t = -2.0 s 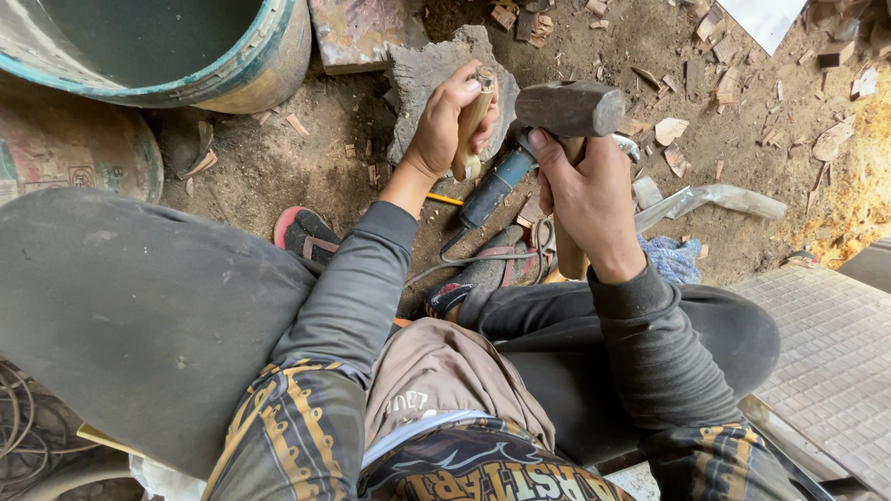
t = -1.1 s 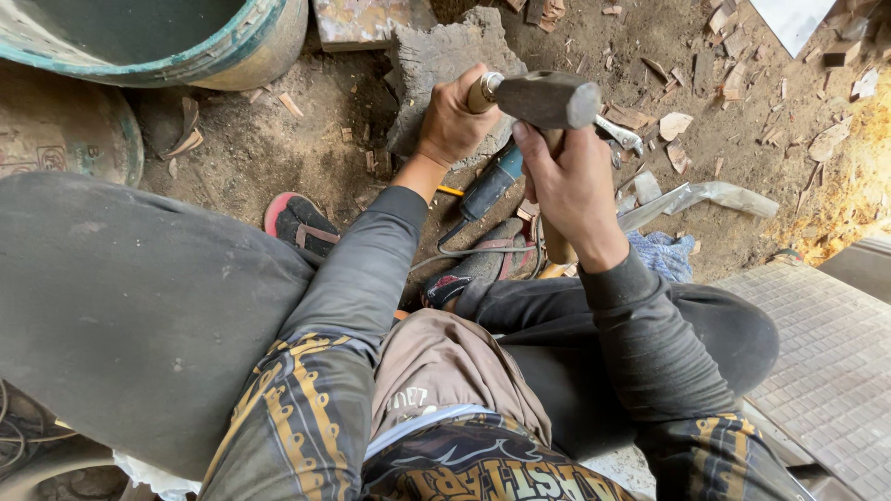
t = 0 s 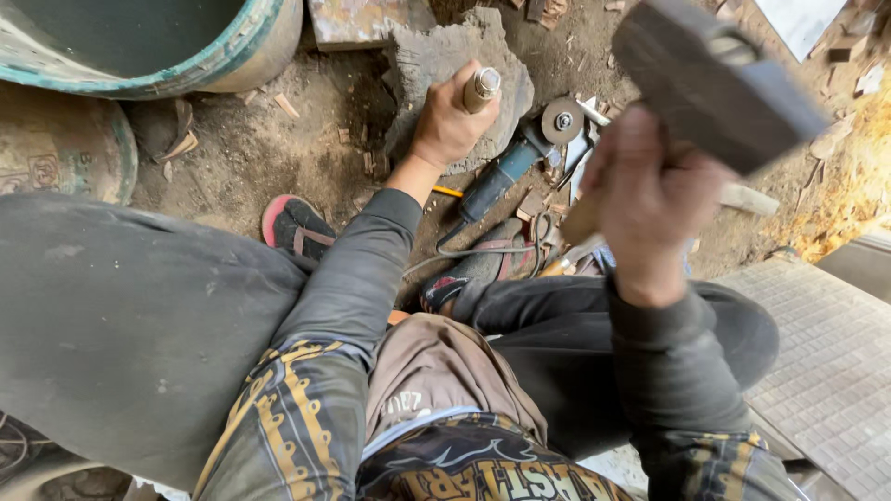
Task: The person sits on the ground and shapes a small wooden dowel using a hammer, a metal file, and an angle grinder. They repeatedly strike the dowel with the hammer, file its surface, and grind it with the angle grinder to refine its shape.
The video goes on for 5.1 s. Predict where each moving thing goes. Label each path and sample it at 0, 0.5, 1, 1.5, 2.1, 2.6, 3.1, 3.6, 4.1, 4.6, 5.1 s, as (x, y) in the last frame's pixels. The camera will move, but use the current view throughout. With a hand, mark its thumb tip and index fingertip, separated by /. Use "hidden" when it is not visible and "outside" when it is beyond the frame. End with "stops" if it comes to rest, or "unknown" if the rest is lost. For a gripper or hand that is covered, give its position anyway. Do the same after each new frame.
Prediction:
small sledge hammer with wooden handle: (682, 128) (561, 99) (541, 112) (550, 121) (535, 131) (616, 143) (608, 110) (578, 132) (558, 143) (550, 138) (551, 158)
carved wooden dowel handle with metal ferrule: (477, 92) (468, 81) (497, 111) (556, 181) (505, 107) (495, 87) (503, 96) (496, 95) (492, 105) (512, 133) (569, 226)
left hand: (498, 98)/(486, 101) (501, 88)/(483, 78) (539, 109)/(524, 116) (603, 192)/(578, 198) (539, 120)/(528, 107) (523, 87)/(506, 90) (524, 93)/(505, 84) (517, 93)/(501, 83) (517, 96)/(498, 91) (519, 122)/(534, 99) (588, 194)/(592, 208)
right hand: (612, 107)/(597, 103) (535, 114)/(553, 105) (493, 156)/(516, 131) (495, 165)/(497, 144) (499, 146)/(518, 134) (581, 139)/(577, 146) (594, 131)/(592, 105) (563, 144)/(559, 145) (543, 139)/(544, 151) (515, 156)/(536, 129) (574, 176)/(578, 188)

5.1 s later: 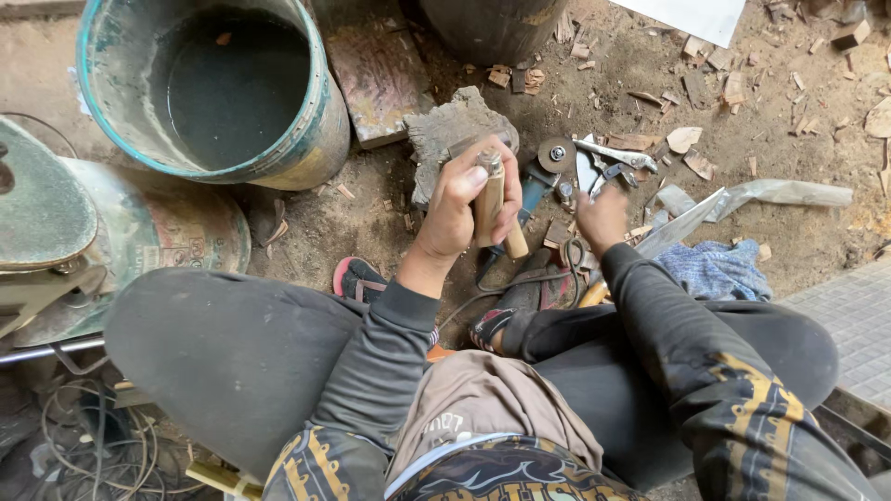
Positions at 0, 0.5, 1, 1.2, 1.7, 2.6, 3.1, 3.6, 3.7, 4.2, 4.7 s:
carved wooden dowel handle with metal ferrule: (487, 199) (495, 236) (465, 267) (450, 261) (426, 218) (429, 200) (423, 196) (424, 200) (422, 199) (413, 208) (413, 208)
long file-like blade with orange-brown handle: (665, 235) (655, 238) (653, 230) (668, 216) (561, 174) (456, 186) (463, 178) (460, 188) stops
left hand: (485, 169)/(506, 183) (500, 217)/(513, 207) (449, 215)/(487, 219) (432, 195)/(473, 201) (441, 197)/(437, 202) (436, 213)/(422, 215) (429, 212)/(417, 212) (432, 217)/(425, 221) (432, 215)/(422, 220) (440, 209)/(426, 222) (433, 213)/(420, 222)
right hand: (585, 195)/(595, 206) (601, 247)/(604, 257) (607, 238)/(611, 247) (639, 213)/(631, 220) (552, 209)/(535, 228) (462, 226)/(469, 243) (470, 232)/(478, 231) (457, 229)/(462, 232) (466, 234)/(473, 232) (454, 225)/(460, 233) (455, 226)/(459, 231)

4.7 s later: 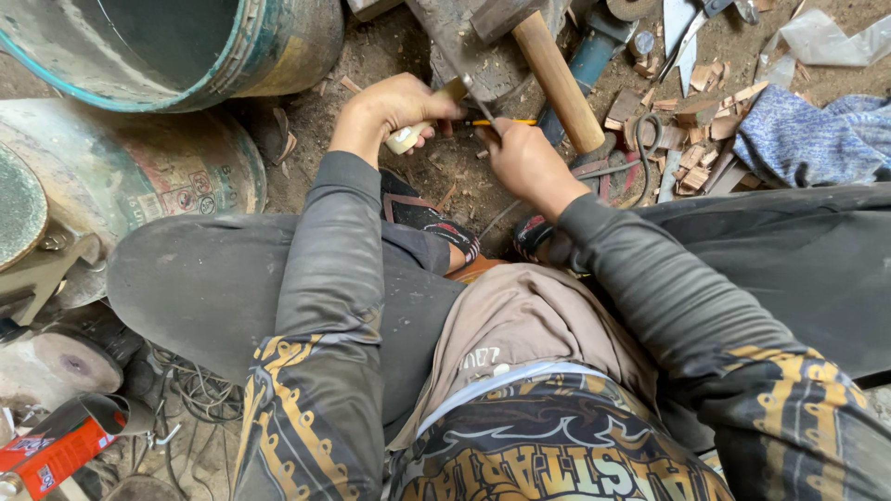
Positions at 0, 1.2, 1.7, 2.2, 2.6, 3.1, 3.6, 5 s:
small sledge hammer with wooden handle: (539, 49) (539, 49) (539, 49) (539, 49) (539, 49) (539, 49) (539, 49) outside
carved wooden dowel handle with metal ferrule: (432, 111) (452, 100) (448, 96) (446, 100) (453, 97) (448, 97) (450, 94) (457, 39)
long file-like blade with orange-brown handle: (468, 86) (478, 88) (487, 75) (473, 92) (478, 89) (529, 54) (835, 34) (528, 231)
left hand: (457, 114)/(443, 128) (456, 122)/(440, 112) (455, 121)/(432, 114) (454, 118)/(431, 132) (458, 119)/(433, 105) (464, 110)/(436, 96) (433, 32)/(470, 65) (488, 36)/(477, 31)
right hand: (485, 129)/(493, 134) (485, 133)/(496, 155) (511, 122)/(522, 124) (480, 131)/(493, 159) (480, 128)/(498, 161) (522, 65)/(516, 117) (830, 35)/(781, 61) (559, 88)/(588, 50)

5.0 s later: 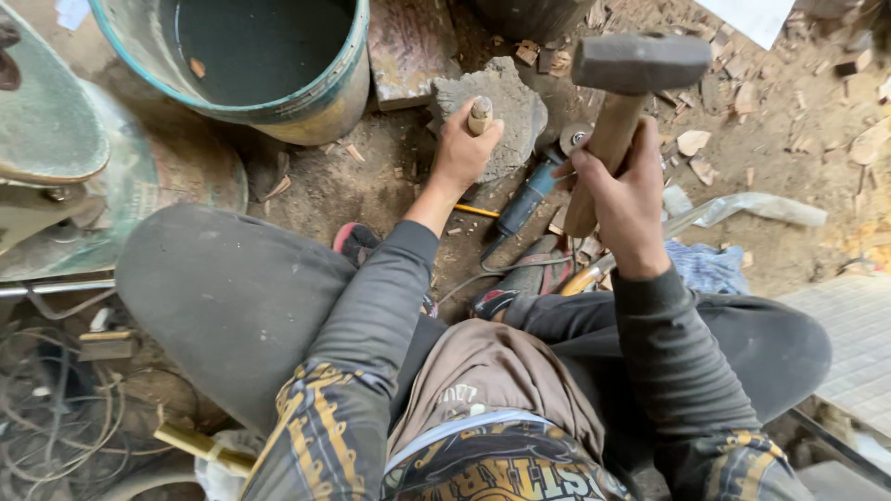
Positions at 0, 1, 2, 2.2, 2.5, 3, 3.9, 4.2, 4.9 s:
small sledge hammer with wooden handle: (624, 104) (568, 147) (598, 109) (567, 137) (591, 125) (694, 92) (619, 115) (712, 91) (579, 131)
carved wooden dowel handle with metal ferrule: (479, 117) (508, 126) (522, 119) (523, 112) (522, 127) (529, 129) stops
left hand: (503, 121)/(493, 117) (518, 127)/(510, 124) (521, 117)/(510, 101) (526, 118)/(511, 100) (526, 114)/(512, 116) (525, 123)/(517, 114) (523, 129)/(516, 118) (520, 134)/(517, 120) (523, 126)/(519, 116)
right hand: (579, 153)/(594, 138) (532, 154)/(541, 151) (561, 117)/(560, 117) (536, 149)/(544, 131) (552, 132)/(560, 124) (615, 100)/(616, 99) (578, 132)/(583, 119) (634, 95)/(636, 99) (567, 139)/(570, 133)

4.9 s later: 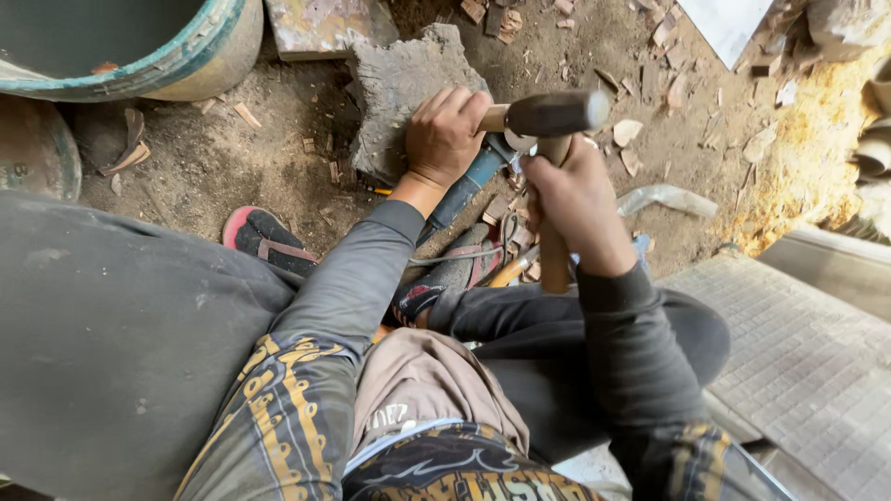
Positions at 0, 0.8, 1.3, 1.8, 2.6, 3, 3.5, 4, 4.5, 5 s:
small sledge hammer with wooden handle: (555, 142) (616, 146) (637, 158) (589, 150) (628, 138) (549, 154) (617, 209) (611, 227) (589, 223) (547, 207)
carved wooden dowel handle with metal ferrule: (491, 118) (474, 130) (475, 131) (473, 108) (467, 96) (457, 77) (496, 142) (518, 285) (535, 332) (539, 301)
left hand: (481, 113)/(480, 104) (485, 108)/(465, 119) (482, 108)/(466, 114) (485, 93)/(464, 103) (476, 88)/(457, 93) (468, 81)/(452, 80) (499, 110)/(530, 109) (515, 229)/(564, 228) (542, 268)/(556, 293) (562, 264)/(554, 224)
right hand: (546, 155)/(550, 147) (560, 150)/(562, 155) (563, 155)/(563, 160) (544, 155)/(549, 159) (570, 145)/(573, 133) (513, 167)/(517, 177) (547, 196)/(551, 192) (544, 208)/(544, 201) (528, 209)/(528, 208) (511, 193)/(510, 200)

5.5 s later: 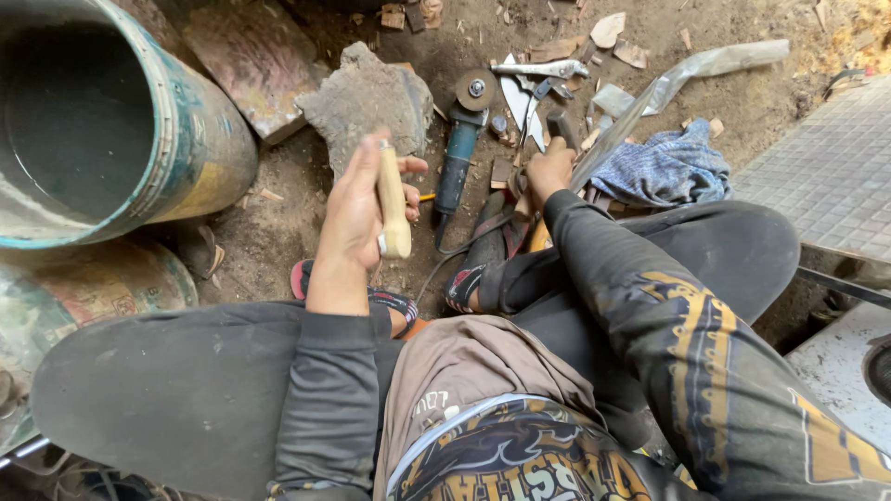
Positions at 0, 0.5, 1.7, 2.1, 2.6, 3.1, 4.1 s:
small sledge hammer with wooden handle: (560, 139) (527, 159) stops
carved wooden dowel handle with metal ferrule: (393, 202) (361, 130) (344, 159) (347, 161) (350, 159) (349, 156) (343, 164)
long file-like blade with orange-brown handle: (606, 145) (586, 152) (310, 165) (309, 169) (310, 174) (316, 176) (316, 180)
left hand: (374, 144)/(391, 134) (370, 136)/(352, 101) (350, 175)/(336, 160) (351, 176)/(335, 162) (352, 175)/(338, 161) (350, 176)/(335, 158) (362, 173)/(333, 166)
right hand: (536, 150)/(556, 150) (554, 170)/(567, 183) (390, 179)/(400, 198) (390, 186)/(405, 198) (385, 188)/(403, 203) (382, 184)/(404, 198) (387, 184)/(399, 177)

